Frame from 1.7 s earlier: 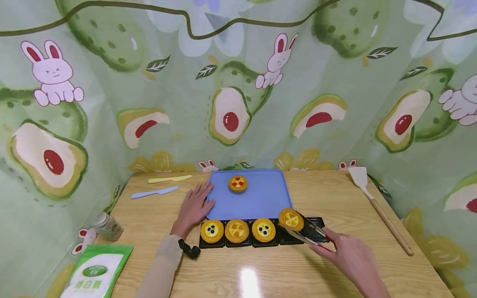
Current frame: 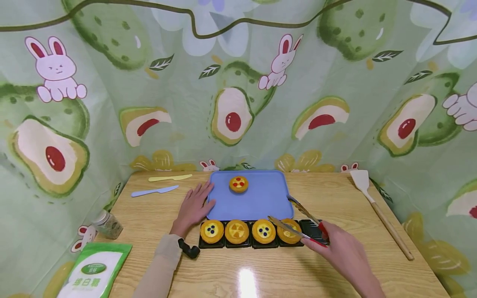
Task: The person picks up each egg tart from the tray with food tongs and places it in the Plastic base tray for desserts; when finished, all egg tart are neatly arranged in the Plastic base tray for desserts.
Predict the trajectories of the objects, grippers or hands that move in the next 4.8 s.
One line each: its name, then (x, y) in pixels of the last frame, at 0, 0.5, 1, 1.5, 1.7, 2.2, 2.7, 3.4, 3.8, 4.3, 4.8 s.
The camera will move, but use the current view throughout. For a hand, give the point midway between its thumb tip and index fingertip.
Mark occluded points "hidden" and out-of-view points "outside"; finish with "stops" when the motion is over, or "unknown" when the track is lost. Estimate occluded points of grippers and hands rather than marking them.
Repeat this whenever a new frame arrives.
metal food tongs with red handles: (303, 226) (282, 214) (267, 205) (260, 194) (258, 193) (252, 192) (251, 192) (253, 192) (256, 194) (265, 201) (287, 209)
egg tart with red fruit pieces: (238, 184) (238, 184) (238, 184) (238, 184) (238, 184) (238, 184) (238, 184) (240, 184) (241, 185) (248, 192) (268, 196)
right hand: (309, 237) (289, 223) (278, 218) (268, 204) (265, 202) (260, 202) (260, 202) (262, 202) (266, 204) (274, 212) (297, 221)

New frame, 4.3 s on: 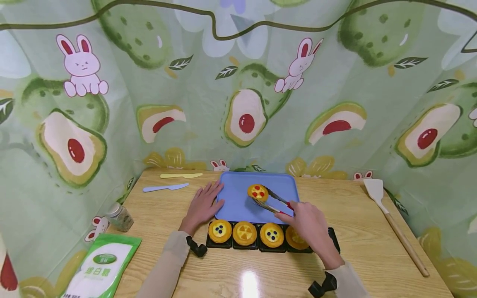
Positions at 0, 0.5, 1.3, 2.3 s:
metal food tongs with red handles: (275, 204) (298, 214) (348, 246) (360, 238)
egg tart with red fruit pieces: (258, 194) (278, 199) (326, 229) (328, 236)
right hand: (284, 216) (307, 227) (355, 261) (364, 255)

